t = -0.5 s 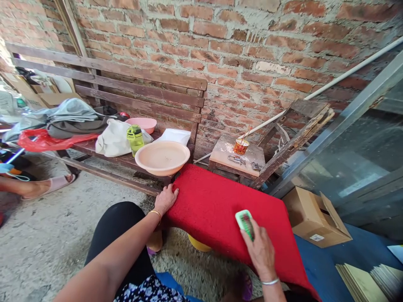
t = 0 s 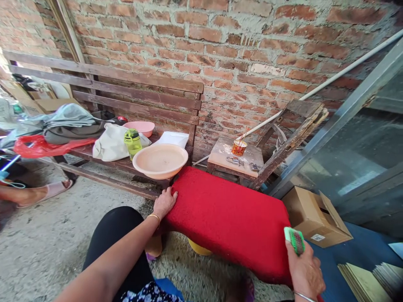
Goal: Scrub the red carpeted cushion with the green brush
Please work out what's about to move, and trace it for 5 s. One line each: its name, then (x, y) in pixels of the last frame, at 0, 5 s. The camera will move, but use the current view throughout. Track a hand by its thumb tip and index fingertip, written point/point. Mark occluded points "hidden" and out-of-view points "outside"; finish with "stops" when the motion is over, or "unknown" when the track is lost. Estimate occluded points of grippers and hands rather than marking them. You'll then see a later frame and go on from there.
green scrub brush: (294, 240) (202, 203)
left hand: (176, 191)/(171, 189) (199, 206)/(200, 196)
right hand: (290, 236)/(303, 241) (234, 247)/(231, 240)

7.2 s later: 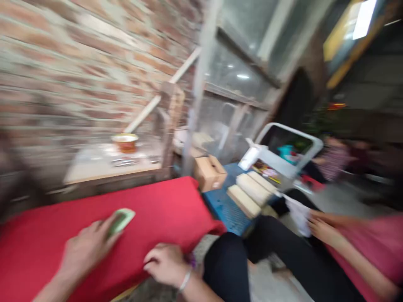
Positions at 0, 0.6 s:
green scrub brush: (121, 221) (98, 219)
left hand: (118, 230)/(119, 219) outside
right hand: (146, 268)/(145, 264) outside

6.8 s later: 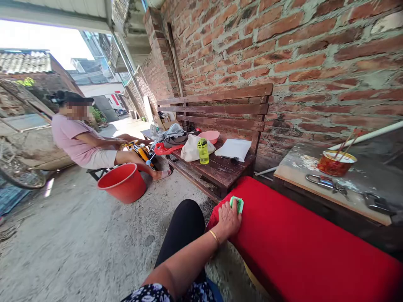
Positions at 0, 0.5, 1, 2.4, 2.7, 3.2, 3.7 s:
green scrub brush: (237, 205) (234, 207) (295, 248) (276, 211) outside (241, 194) (347, 289)
left hand: (240, 213)/(234, 200) (236, 216)/(234, 202) (296, 265)/(293, 239) (279, 218)/(273, 205) outside (245, 199)/(240, 190) (334, 295)/(346, 280)

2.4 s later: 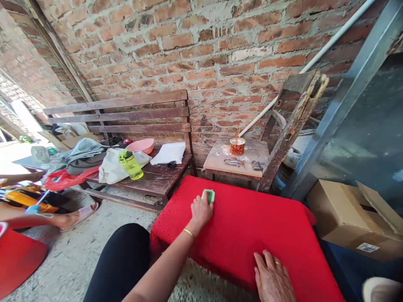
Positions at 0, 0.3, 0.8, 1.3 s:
green scrub brush: (208, 197) (293, 243) (179, 195) (251, 228)
left hand: (210, 202)/(206, 193) (292, 256)/(288, 233) (183, 198)/(178, 192) (245, 238)/(250, 222)
right hand: (262, 266)/(255, 255) (263, 279)/(253, 270) (254, 279)/(241, 277) (294, 291)/(280, 284)

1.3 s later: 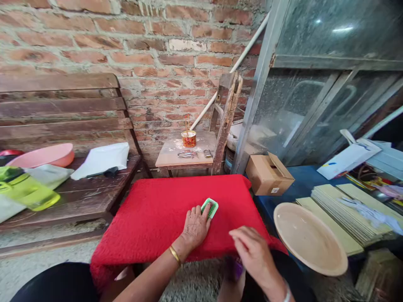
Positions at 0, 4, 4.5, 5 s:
green scrub brush: (209, 208) hidden hidden (194, 215)
left hand: (206, 217)/(208, 203) (77, 190)/(78, 191) (52, 267)/(29, 285) (89, 241)/(97, 240)
right hand: (238, 237)/(230, 238) (133, 220)/(145, 215) unknown

